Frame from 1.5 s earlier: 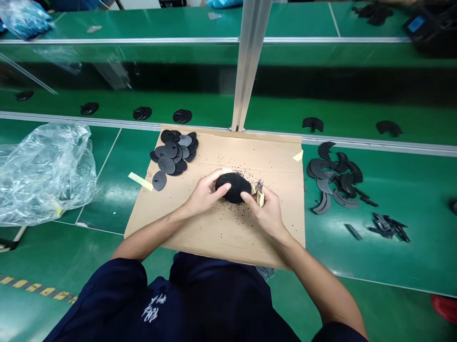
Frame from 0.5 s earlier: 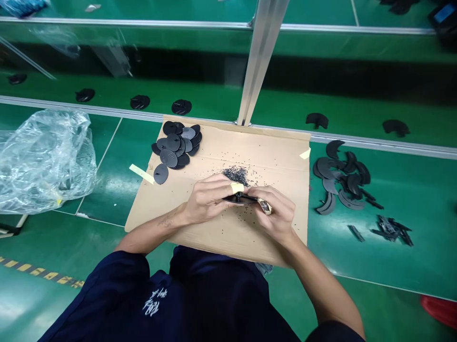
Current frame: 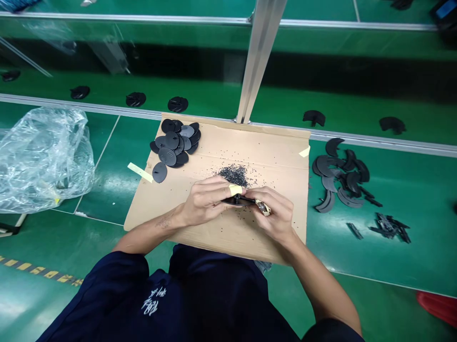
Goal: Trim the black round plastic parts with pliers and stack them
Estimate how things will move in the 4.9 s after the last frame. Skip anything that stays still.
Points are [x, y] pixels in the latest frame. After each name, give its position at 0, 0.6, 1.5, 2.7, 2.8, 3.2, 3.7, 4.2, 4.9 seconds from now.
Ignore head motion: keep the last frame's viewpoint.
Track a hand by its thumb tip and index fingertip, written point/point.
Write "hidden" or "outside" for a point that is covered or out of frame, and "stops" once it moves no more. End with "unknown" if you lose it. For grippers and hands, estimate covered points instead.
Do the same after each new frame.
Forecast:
pliers with pale yellow handles: [262, 206] [260, 207] [261, 212] [249, 198] [248, 194] [248, 190] [257, 193] [254, 216] [247, 198]
black round plastic assembly: [239, 199] [237, 199] [230, 209] [229, 199] [230, 200] [218, 178] [227, 179] [229, 195] [233, 202]
left hand: [239, 200]/[250, 189] [239, 207]/[253, 189] [239, 204]/[241, 204] [235, 203]/[238, 195] [236, 199]/[236, 193] [219, 169]/[223, 168] [226, 180]/[222, 168] [230, 190]/[236, 183] [233, 198]/[239, 194]
right hand: [252, 199]/[243, 198] [246, 200]/[242, 199] [243, 207]/[241, 205] [258, 192]/[253, 197] [257, 191]/[253, 196] [253, 190]/[253, 189] [242, 190]/[242, 188] [255, 202]/[241, 201] [262, 188]/[251, 190]

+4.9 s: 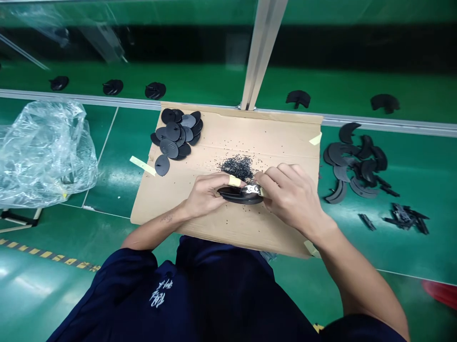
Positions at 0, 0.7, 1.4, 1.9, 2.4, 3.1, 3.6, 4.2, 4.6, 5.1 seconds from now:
pliers with pale yellow handles: [254, 190] [253, 192] [267, 185] [261, 188] [266, 188] [280, 184] [286, 178] [274, 172] [276, 178] [268, 187]
black round plastic assembly: [239, 195] [238, 194] [208, 90] [190, 93] stops
black crescent plastic part: [298, 98] [298, 98] [298, 98] [298, 98] [332, 88] [257, 191] [260, 181] [258, 175] [263, 176] [255, 182]
black plastic disc: hidden hidden hidden hidden hidden [199, 123] [211, 128] [237, 171] [239, 172] [241, 182]
left hand: [240, 190]/[245, 186] [240, 196]/[243, 188] [208, 85]/[208, 87] [208, 85]/[206, 91] [301, 97]/[305, 96] [202, 125]/[207, 126] [207, 121]/[205, 118] [242, 166]/[245, 155] [244, 167]/[245, 155] [244, 182]/[249, 172]
right hand: [270, 179]/[258, 182] [266, 184]/[256, 188] [271, 183]/[268, 174] [272, 186]/[261, 179] [278, 183]/[266, 179] [266, 179]/[265, 178] [266, 174]/[279, 187] [253, 172]/[259, 176] [254, 174]/[259, 177] [251, 182]/[252, 174]

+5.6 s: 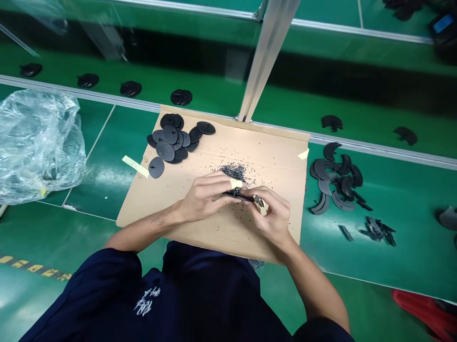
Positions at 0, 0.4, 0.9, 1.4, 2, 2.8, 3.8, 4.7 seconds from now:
pliers with pale yellow handles: [261, 204] [260, 207] [263, 202] [258, 218] [254, 196] [247, 195] [238, 198] [250, 188]
black crescent plastic part: [244, 197] [244, 202] [242, 199] [230, 220] [235, 192] [235, 196] [233, 199] [222, 171]
black plastic disc: [231, 193] [230, 200] [227, 197] [218, 224] [224, 192] [224, 194] [221, 196] [212, 168]
left hand: [243, 201]/[249, 188] [244, 206]/[247, 195] [241, 203]/[247, 189] [238, 216]/[237, 212] [233, 198]/[239, 188] [231, 199]/[234, 190] [220, 198]/[229, 190] [212, 167]/[220, 159]
right hand: [244, 198]/[242, 195] [243, 202]/[242, 199] [243, 200]/[244, 195] [241, 212]/[240, 211] [253, 195]/[244, 188] [250, 194]/[244, 196] [245, 196]/[238, 191] [249, 185]/[249, 184]

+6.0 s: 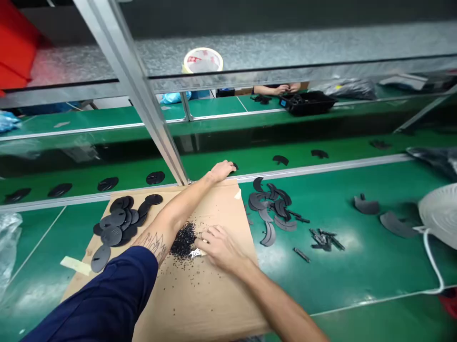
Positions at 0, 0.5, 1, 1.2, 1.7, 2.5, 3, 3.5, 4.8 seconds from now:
pliers with pale yellow handles: [198, 252] [215, 229] [200, 229] [200, 232] [194, 236] [189, 242] [186, 249] [187, 255] [193, 246]
black crescent plastic part: [233, 167] [169, 223] [134, 248] [131, 253] [122, 252] [109, 252] [106, 251] [97, 257] [102, 251]
black plastic disc: hidden [108, 201] [110, 200] [116, 213] [131, 251] [131, 250] [128, 251] [113, 261] [122, 255]
left hand: [229, 168]/[235, 171] [192, 215]/[196, 212] [114, 206]/[124, 204] [125, 210]/[135, 205] [158, 249]/[166, 240] [166, 242]/[167, 230] [168, 251]/[168, 233] [164, 258]/[166, 242] [162, 256]/[164, 241]
right hand: [205, 245]/[198, 244] [206, 225]/[205, 208] [184, 232]/[193, 230] [181, 235]/[193, 234] [173, 242]/[187, 240] [170, 244]/[182, 242] [175, 249]/[173, 246] [178, 254]/[169, 252] [180, 254]/[181, 241]

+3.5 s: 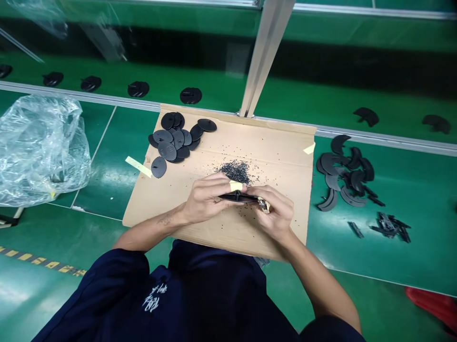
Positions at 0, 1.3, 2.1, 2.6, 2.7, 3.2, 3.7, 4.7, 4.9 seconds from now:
pliers with pale yellow handles: [263, 204] [261, 195] [248, 195] [251, 190] [254, 189] [243, 197] [260, 192] [250, 197] [248, 199]
black crescent plastic part: [246, 198] [239, 190] [238, 194] [243, 194] [241, 192] [241, 188] [240, 189] [245, 202] [245, 204]
left hand: [243, 200]/[252, 187] [233, 194]/[237, 181] [234, 199]/[238, 190] [236, 196]/[243, 188] [234, 193]/[241, 185] [234, 186]/[239, 182] [227, 190]/[236, 182] [227, 195]/[243, 188] [228, 196]/[244, 191]
right hand: [248, 198]/[244, 194] [245, 197]/[247, 186] [252, 194]/[249, 194] [258, 190]/[256, 191] [257, 191]/[256, 188] [252, 191]/[247, 193] [258, 191]/[254, 187] [257, 194]/[253, 195] [259, 194]/[253, 196]

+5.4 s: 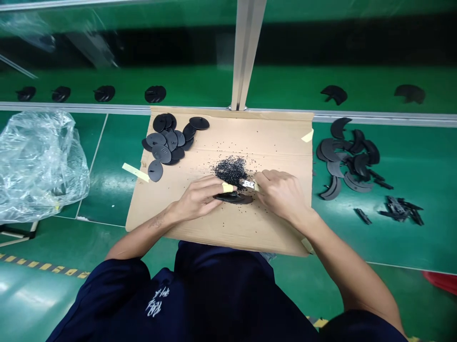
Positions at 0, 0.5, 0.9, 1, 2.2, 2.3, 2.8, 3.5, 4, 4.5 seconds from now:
pliers with pale yellow handles: [250, 184] [258, 190] [265, 190] [266, 191] [248, 194] [252, 191] [273, 190] [287, 150] [277, 124] [276, 129]
black crescent plastic part: [241, 198] [238, 188] [246, 183] [246, 182] [188, 101] stops
black plastic disc: [226, 196] [226, 188] [236, 182] [237, 182] [182, 101] stops
black crescent plastic part: [334, 94] [334, 94] [334, 94] [334, 94] [336, 99] [335, 104] [254, 179] [258, 163] [250, 139] [251, 135]
black plastic disc: [199, 123] [199, 123] [199, 123] [199, 123] [199, 123] [199, 123] [199, 123] [236, 156] [234, 133] [233, 141]
left hand: [224, 194]/[241, 188] [233, 191]/[242, 180] [252, 182]/[253, 179] [253, 179]/[253, 179] [330, 110]/[333, 109] [327, 107]/[330, 107] [253, 171]/[254, 172] [229, 144]/[242, 143] [225, 121]/[233, 118] [232, 126]/[233, 111]
right hand: [263, 183]/[257, 184] [254, 188]/[249, 183] [276, 180]/[262, 181] [276, 181]/[264, 181] [249, 196]/[246, 186] [254, 191]/[248, 183] [272, 183]/[265, 178] [265, 151]/[266, 156] [253, 126]/[258, 136] [249, 130]/[257, 140]

